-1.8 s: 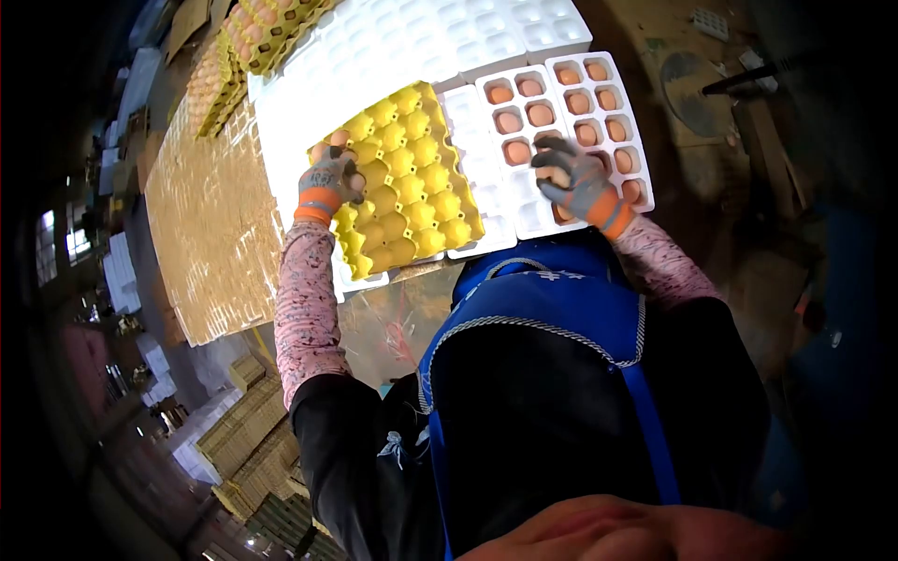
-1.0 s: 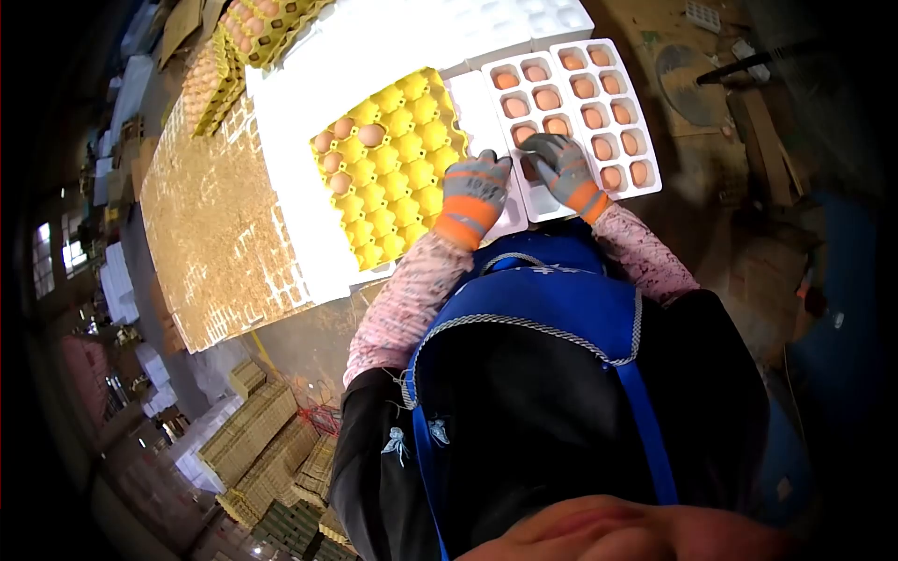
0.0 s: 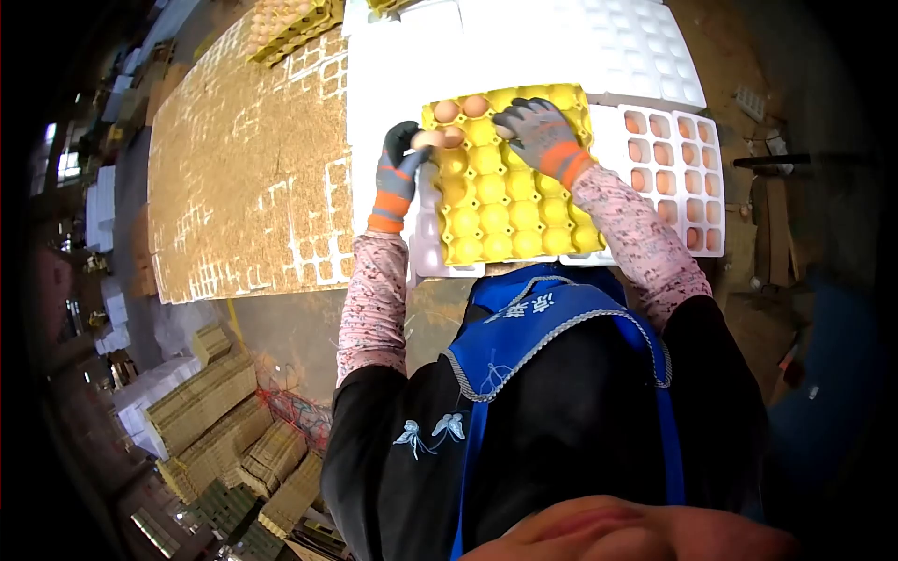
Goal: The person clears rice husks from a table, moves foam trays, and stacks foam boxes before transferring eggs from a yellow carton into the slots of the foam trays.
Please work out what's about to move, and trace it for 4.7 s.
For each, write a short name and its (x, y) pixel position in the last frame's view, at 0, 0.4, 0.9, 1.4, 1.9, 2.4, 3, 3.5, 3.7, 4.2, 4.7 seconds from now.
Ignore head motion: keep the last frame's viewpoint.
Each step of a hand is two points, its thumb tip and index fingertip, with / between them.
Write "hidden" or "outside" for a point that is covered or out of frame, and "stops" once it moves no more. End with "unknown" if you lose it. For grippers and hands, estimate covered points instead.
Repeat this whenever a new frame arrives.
yellow egg carton: (511, 175) (511, 175) (511, 175) (511, 175) (511, 175) (514, 166) (286, 196) (295, 210) stops
handful of brown eggs: (436, 137) (446, 124) (488, 62) (671, 65) (662, 66) stops
handful of brown eggs: (505, 129) (472, 98) (691, 68) (682, 67) (685, 80) stops
left hand: (435, 149)/(423, 128) (447, 134)/(445, 109) (506, 69)/(502, 55) (692, 76)/(687, 58) (692, 104)/(693, 73) (527, 266)/(535, 225) (329, 248)/(301, 235) (343, 141)/(318, 139) (357, 30)/(339, 34) outside outside
right hand: (510, 135)/(500, 109) (468, 109)/(473, 84) (683, 63)/(690, 62) (699, 72)/(699, 65) (716, 101)/(714, 87) (645, 243)/(643, 239) (637, 250)/(638, 245) (631, 88)/(630, 77) outside outside outside

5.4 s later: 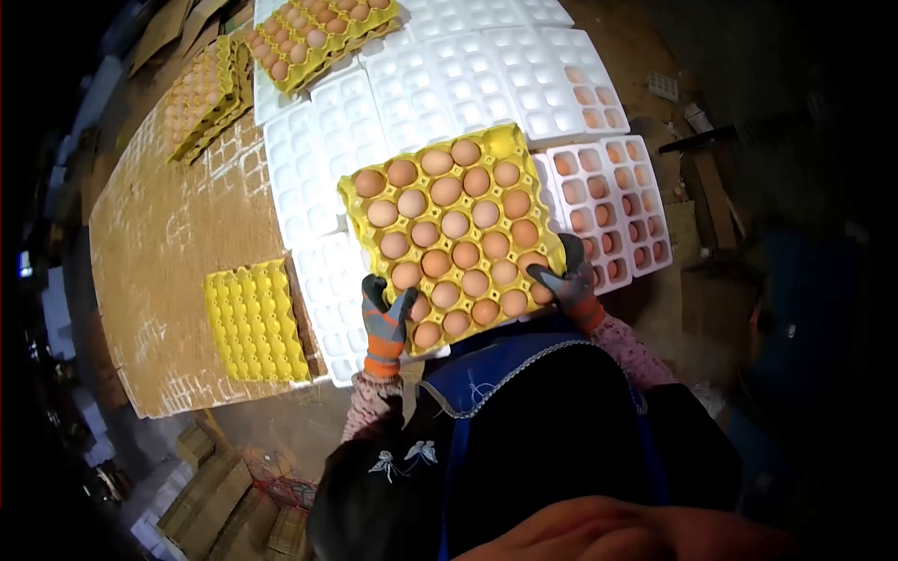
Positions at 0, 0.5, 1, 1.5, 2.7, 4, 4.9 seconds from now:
yellow egg carton: (452, 236) (480, 247) stops
handful of brown eggs: hidden hidden (526, 306) (522, 269) (561, 128) (544, 110) (544, 110)
handful of brown eggs: hidden hidden (594, 263) (549, 263) (610, 110) (568, 105) (568, 105)
handful of brown eggs: hidden hidden hidden hidden hidden (527, 191) (507, 329)
left hand: (413, 291)/(394, 275) (556, 336)/(550, 318) (543, 309)/(533, 292) (536, 302)/(531, 281) (580, 150)/(558, 125) (509, 200)/(497, 188) (500, 205)/(490, 177)
right hand: (534, 272)/(548, 241) (573, 332)/(566, 303) (593, 292)/(584, 270) (560, 292)/(552, 263) (614, 134)/(608, 110) (563, 191)/(543, 174) (522, 348)/(517, 337)

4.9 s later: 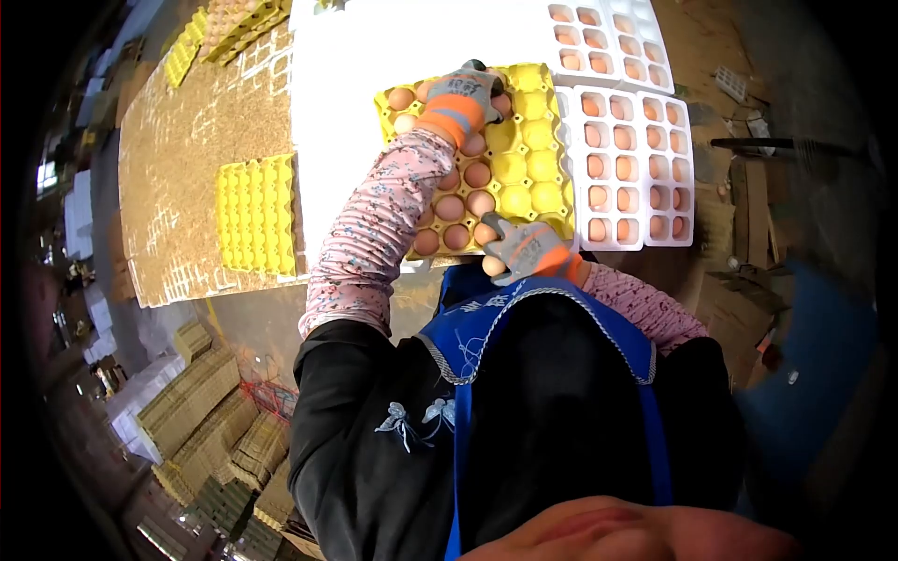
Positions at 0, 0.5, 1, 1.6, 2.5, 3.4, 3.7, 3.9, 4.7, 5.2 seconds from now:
handful of brown eggs: (491, 101) (490, 62) outside outside hidden hidden hidden hidden hidden hidden
handful of brown eggs: (491, 250) (520, 213) (664, 8) outside outside outside hidden hidden hidden hidden
handful of brown eggs: hidden hidden hidden hidden (441, 243) (447, 121) outside outside hidden hidden
handful of brown eggs: hidden hidden hidden hidden (475, 224) (556, 80) outside outside hidden hidden
handful of brown eggs: hidden hidden hidden hidden hidden hidden hidden hidden (432, 131) (401, 124)
left hand: (497, 112)/(493, 85) (496, 69)/(486, 47) outside outside (441, 261)/(434, 234) (457, 138)/(454, 110) outside outside (442, 144)/(440, 117) (401, 131)/(399, 115)
right hand: (494, 265)/(492, 253) (538, 229)/(527, 200) (677, 13)/outside outside (476, 240)/(475, 209) (573, 84)/(556, 64) outside outside (497, 109)/(484, 73) (495, 125)/(495, 97)

